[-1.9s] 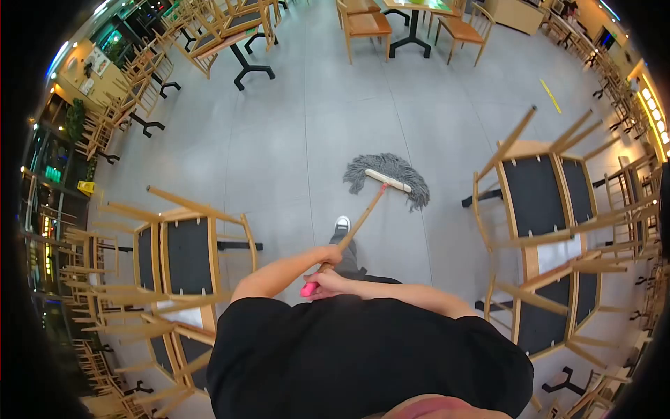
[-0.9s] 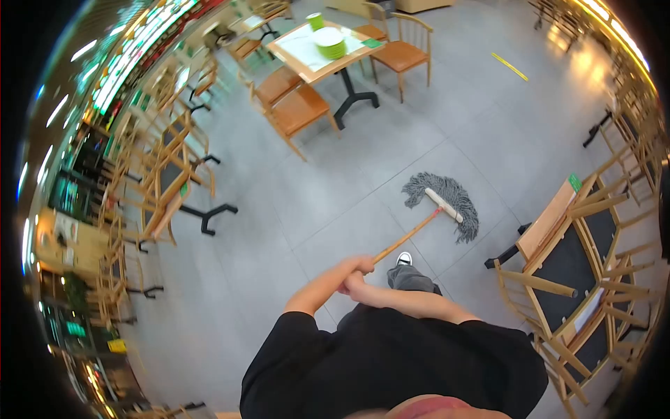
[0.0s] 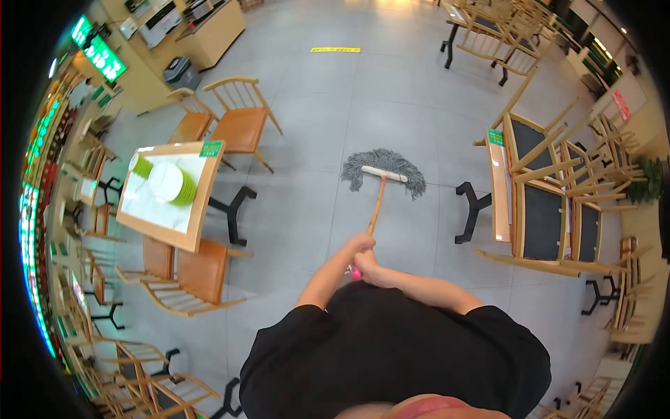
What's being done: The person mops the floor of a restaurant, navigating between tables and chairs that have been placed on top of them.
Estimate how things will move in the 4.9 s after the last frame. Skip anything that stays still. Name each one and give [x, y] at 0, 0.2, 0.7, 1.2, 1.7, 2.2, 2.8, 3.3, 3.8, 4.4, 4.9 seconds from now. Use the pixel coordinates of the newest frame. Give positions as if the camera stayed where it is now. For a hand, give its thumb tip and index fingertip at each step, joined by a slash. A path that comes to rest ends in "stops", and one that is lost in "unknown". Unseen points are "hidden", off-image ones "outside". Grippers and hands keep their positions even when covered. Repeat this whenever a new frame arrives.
grey string mop with wooden handle: [383, 181] [375, 166] [375, 125] [393, 86] [399, 58] [420, 49] [475, 61] [507, 73] [534, 87] [555, 109] [570, 118]
left hand: [373, 245]/[369, 248] [363, 232]/[361, 234] [348, 182]/[345, 184] [347, 117]/[343, 119] [356, 78]/[354, 81] [380, 65]/[380, 68] [435, 59]/[433, 61] [469, 72]/[466, 73] [505, 83]/[503, 84] [527, 94]/[526, 94] [548, 95]/[548, 94]
right hand: [354, 256]/[353, 253] [347, 232]/[345, 234] [330, 173]/[328, 174] [332, 98]/[330, 102] [348, 51]/[344, 52] [375, 44]/[372, 45] [432, 41]/[431, 44] [471, 50]/[471, 51] [508, 66]/[506, 67] [533, 79]/[531, 81] [551, 84]/[550, 86]

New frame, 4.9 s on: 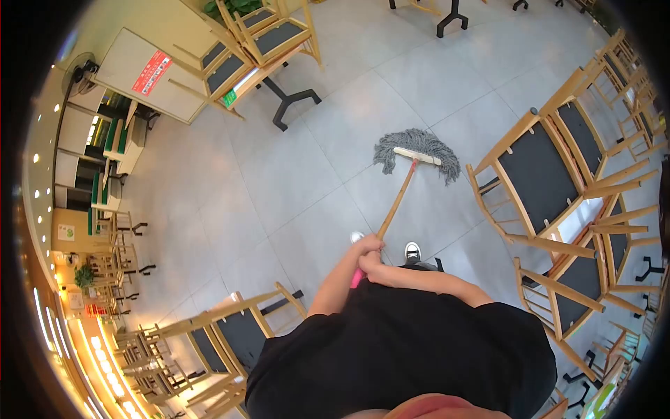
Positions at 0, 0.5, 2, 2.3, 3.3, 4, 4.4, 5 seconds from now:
grey string mop with wooden handle: [415, 164] [374, 113] [454, 27] [464, 17] [516, 18] [533, 17] [540, 16] [560, 20]
left hand: [384, 243]/[381, 246] [353, 167]/[350, 171] [426, 51]/[424, 54] [445, 38]/[442, 41] [493, 29]/[491, 29] [521, 35]/[521, 35] [528, 27]/[527, 27] [545, 23]/[544, 23]
right hand: [357, 255]/[359, 250] [320, 162]/[321, 160] [411, 37]/[412, 37] [428, 22]/[429, 22] [486, 11]/[487, 12] [519, 14]/[520, 16] [525, 14]/[526, 17] [545, 11]/[544, 13]

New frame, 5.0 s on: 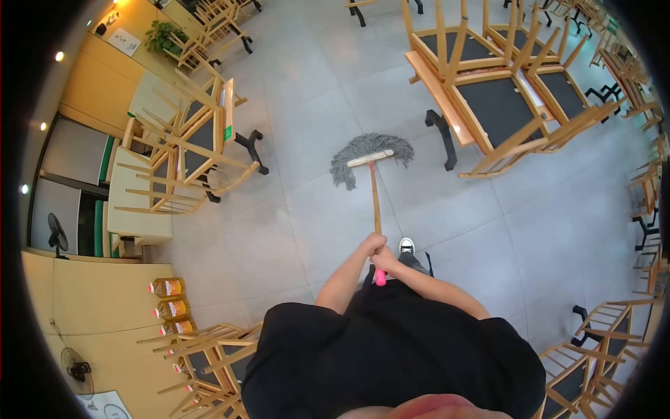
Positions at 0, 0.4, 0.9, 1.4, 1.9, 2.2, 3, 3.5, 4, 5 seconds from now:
grey string mop with wooden handle: [372, 167] [354, 120] [318, 80] [310, 47] [307, 21] [304, 14] [287, 4] outside outside outside
left hand: [383, 242]/[382, 246] [376, 197]/[375, 201] [342, 130]/[343, 132] [326, 84]/[326, 87] [321, 46]/[321, 48] [318, 35]/[319, 37] [300, 20]/[300, 21] outside/[287, 1] outside outside
right hand: [372, 257]/[372, 255] [361, 209]/[361, 203] [326, 134]/[330, 134] [308, 81]/[313, 83] [309, 41]/[311, 44] [308, 32]/[310, 33] [287, 14]/[292, 14] outside outside outside

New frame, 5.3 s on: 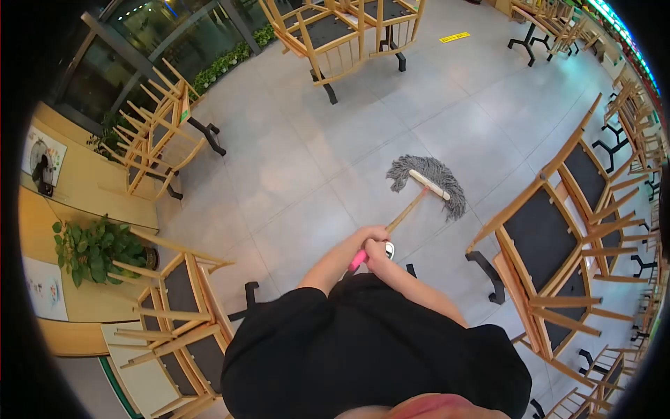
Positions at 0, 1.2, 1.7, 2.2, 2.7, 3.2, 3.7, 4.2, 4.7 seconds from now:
grey string mop with wooden handle: [424, 193] [463, 84] [503, 83] [533, 85] [549, 78] [576, 97] [610, 131] [626, 159] [639, 191]
left hand: [389, 241]/[387, 241] [438, 121]/[437, 123] [464, 94]/[466, 95] [497, 81]/[497, 84] [530, 86]/[530, 88] [553, 91]/[553, 94] [593, 120]/[592, 123] [611, 148]/[611, 149] [626, 175]/[625, 177]
right hand: [365, 243]/[368, 235] [429, 98]/[428, 99] [461, 72]/[461, 72] [499, 61]/[498, 62] [532, 66]/[531, 66] [553, 73]/[552, 73] [593, 104]/[593, 103] [614, 131]/[613, 130] [634, 159]/[633, 159]

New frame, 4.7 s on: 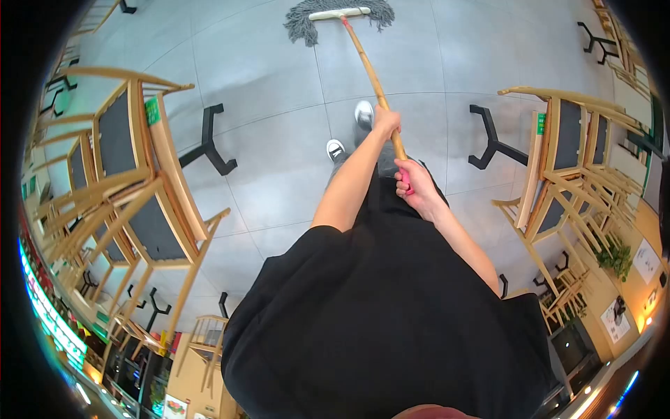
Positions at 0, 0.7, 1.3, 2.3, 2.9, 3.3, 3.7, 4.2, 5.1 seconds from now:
grey string mop with wooden handle: [345, 23] outside hidden hidden hidden hidden hidden hidden hidden
left hand: [395, 117]/[384, 108] outside outside unknown
right hand: [398, 161]/[401, 164] outside unknown

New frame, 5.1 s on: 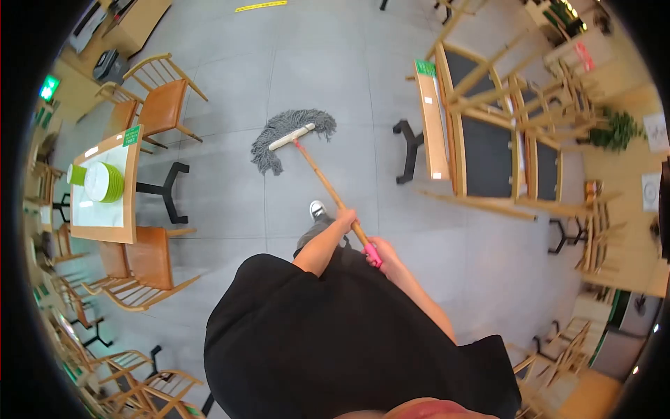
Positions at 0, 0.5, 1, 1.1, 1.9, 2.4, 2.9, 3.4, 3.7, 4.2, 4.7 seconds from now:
grey string mop with wooden handle: [297, 145] [273, 88] [259, 39] [261, 31] [215, 13] [189, 14] [174, 6] [158, 12] [139, 27] [121, 42] [107, 52]
left hand: [353, 212]/[352, 214] [335, 154]/[334, 155] [312, 77]/[301, 75] [310, 63]/[301, 63] [265, 22]/[263, 24] [232, 16]/[233, 17] [204, 7]/[206, 7] [188, 5]/[190, 5] [170, 15]/[171, 14] [149, 25]/[151, 24] [129, 38]/[130, 38]
right hand: [371, 237]/[367, 244] [341, 157]/[336, 159] [318, 54]/[314, 60] [318, 41]/[314, 47] outside/[265, 5] outside outside outside outside/[169, 2] [146, 12]/[148, 14] [126, 26]/[126, 28]

